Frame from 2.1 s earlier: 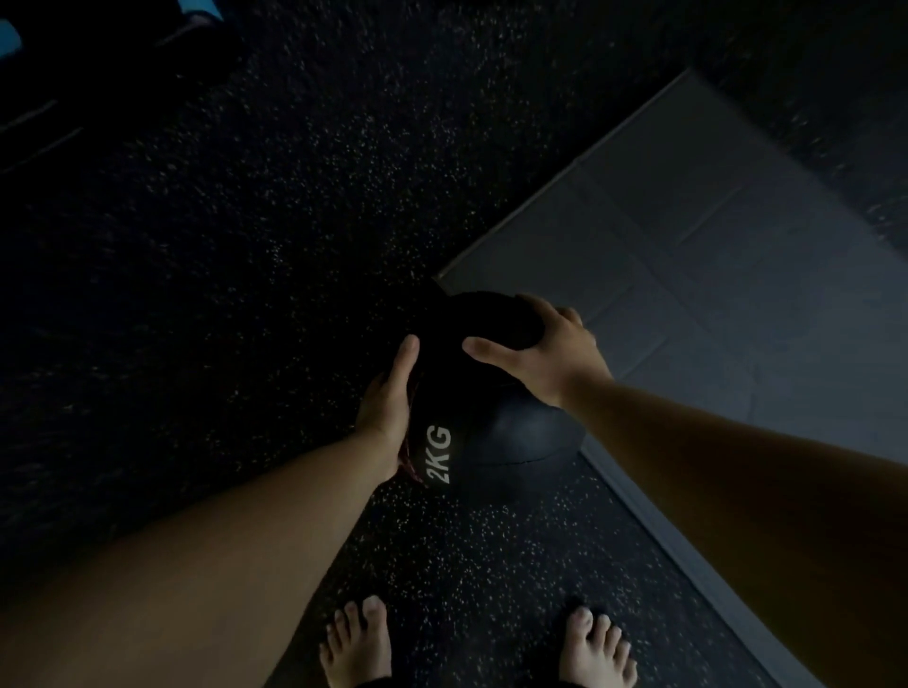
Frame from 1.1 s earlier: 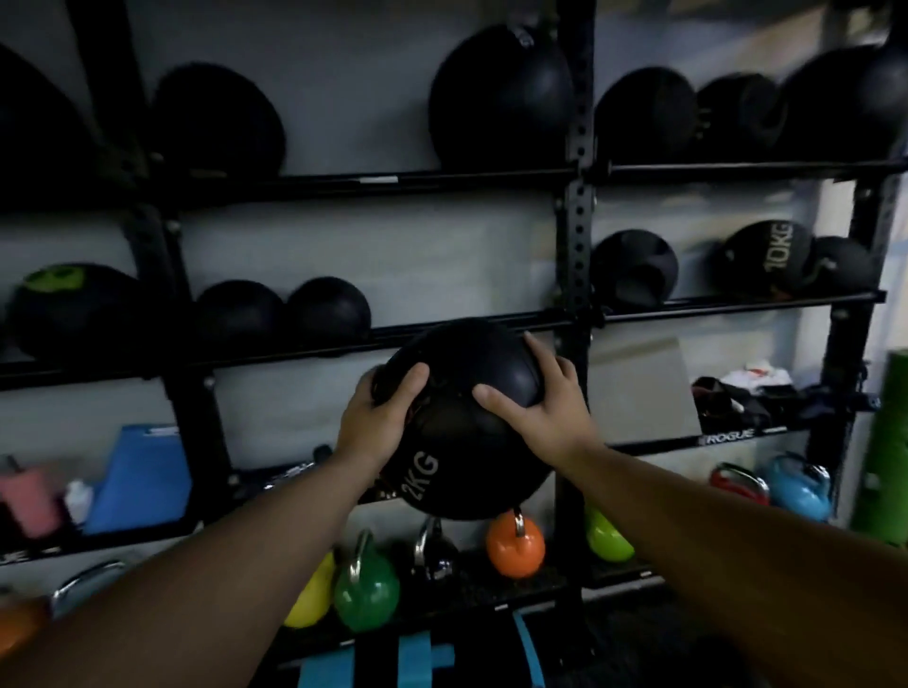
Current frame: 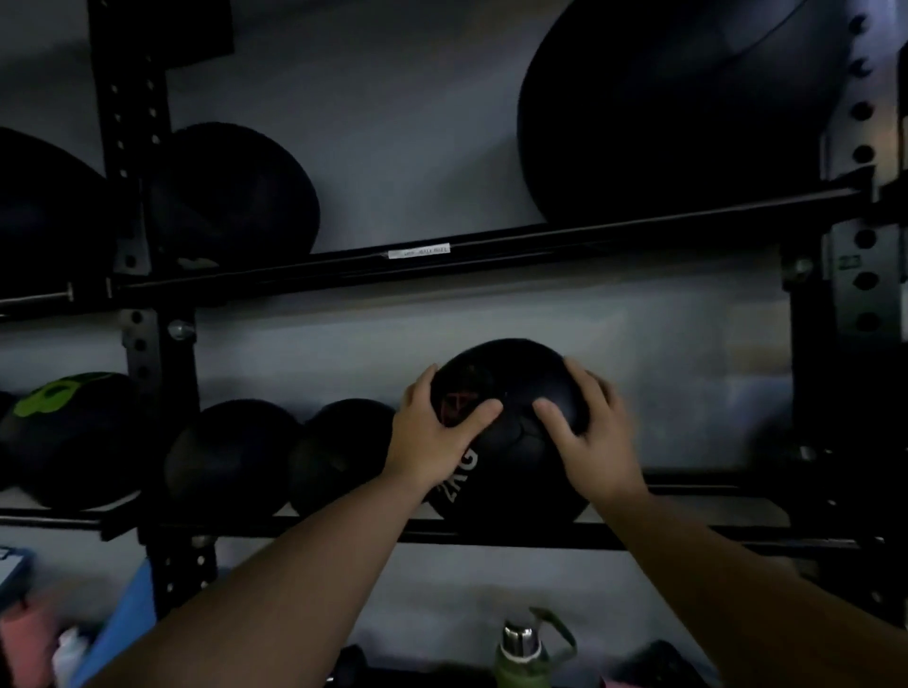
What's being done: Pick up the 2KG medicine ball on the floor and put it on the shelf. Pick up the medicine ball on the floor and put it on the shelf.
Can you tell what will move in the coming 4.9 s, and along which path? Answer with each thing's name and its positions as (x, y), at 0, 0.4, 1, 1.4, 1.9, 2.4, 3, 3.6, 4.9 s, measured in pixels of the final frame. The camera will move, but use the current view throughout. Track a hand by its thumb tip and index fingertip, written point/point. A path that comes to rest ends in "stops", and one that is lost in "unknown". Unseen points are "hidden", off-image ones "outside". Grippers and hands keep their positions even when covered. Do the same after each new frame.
black 2KG medicine ball: (511, 434) (500, 440) (488, 431) stops
left hand: (501, 402)/(442, 365) (485, 445)/(452, 393) (497, 483)/(482, 465) (718, 645)/(667, 619) unknown
right hand: (537, 399)/(560, 357) (510, 438)/(543, 375) (548, 458)/(573, 451) (793, 641)/(863, 673) unknown

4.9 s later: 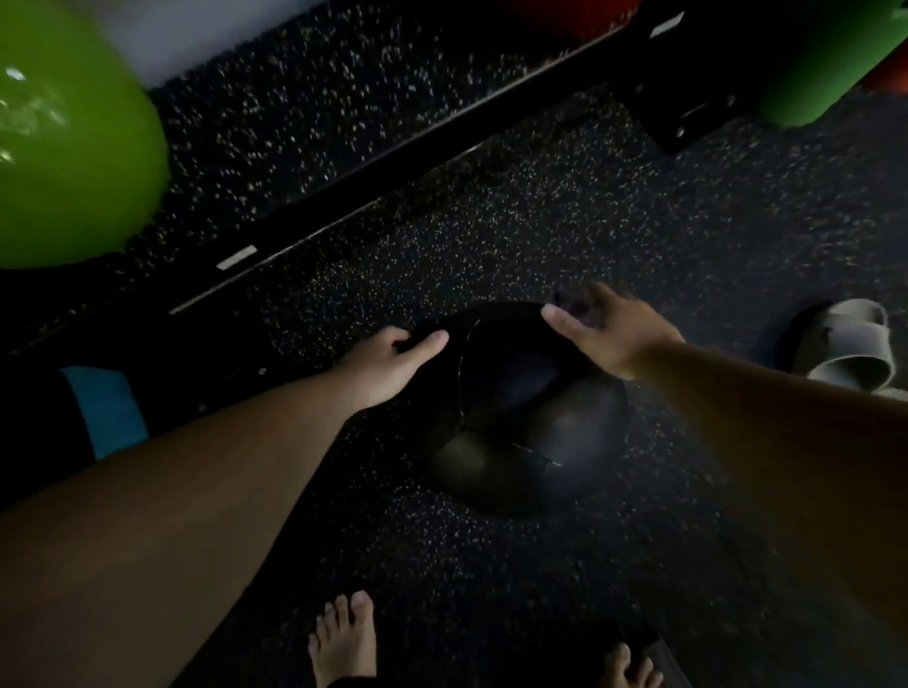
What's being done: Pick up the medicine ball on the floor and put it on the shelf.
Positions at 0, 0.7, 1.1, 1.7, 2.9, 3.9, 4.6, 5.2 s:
black medicine ball with purple tag: (516, 407) (519, 406) (553, 393) hidden hidden hidden hidden hidden
left hand: (446, 329)/(410, 335) (435, 330)/(443, 364) (445, 332)/(439, 366) unknown
right hand: (545, 307)/(573, 301) (551, 323)/(566, 320) (626, 282)/(622, 278) unknown

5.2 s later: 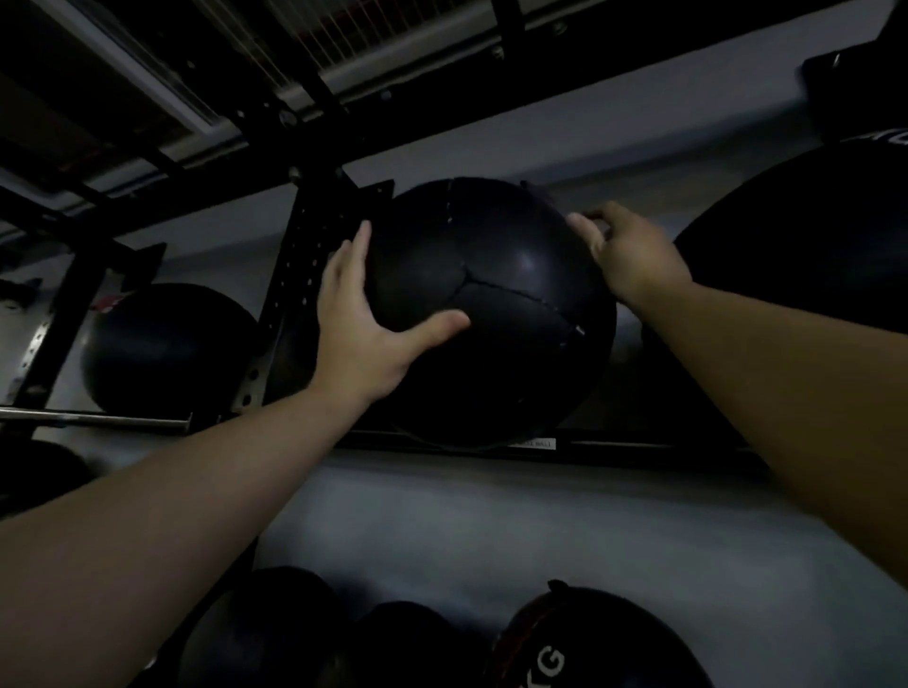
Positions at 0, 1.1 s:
black medicine ball with purple tag: (482, 312) (458, 341)
left hand: (449, 295)/(371, 229) (436, 383)/(430, 331)
right hand: (567, 216)/(579, 218) (459, 347)/(540, 307)

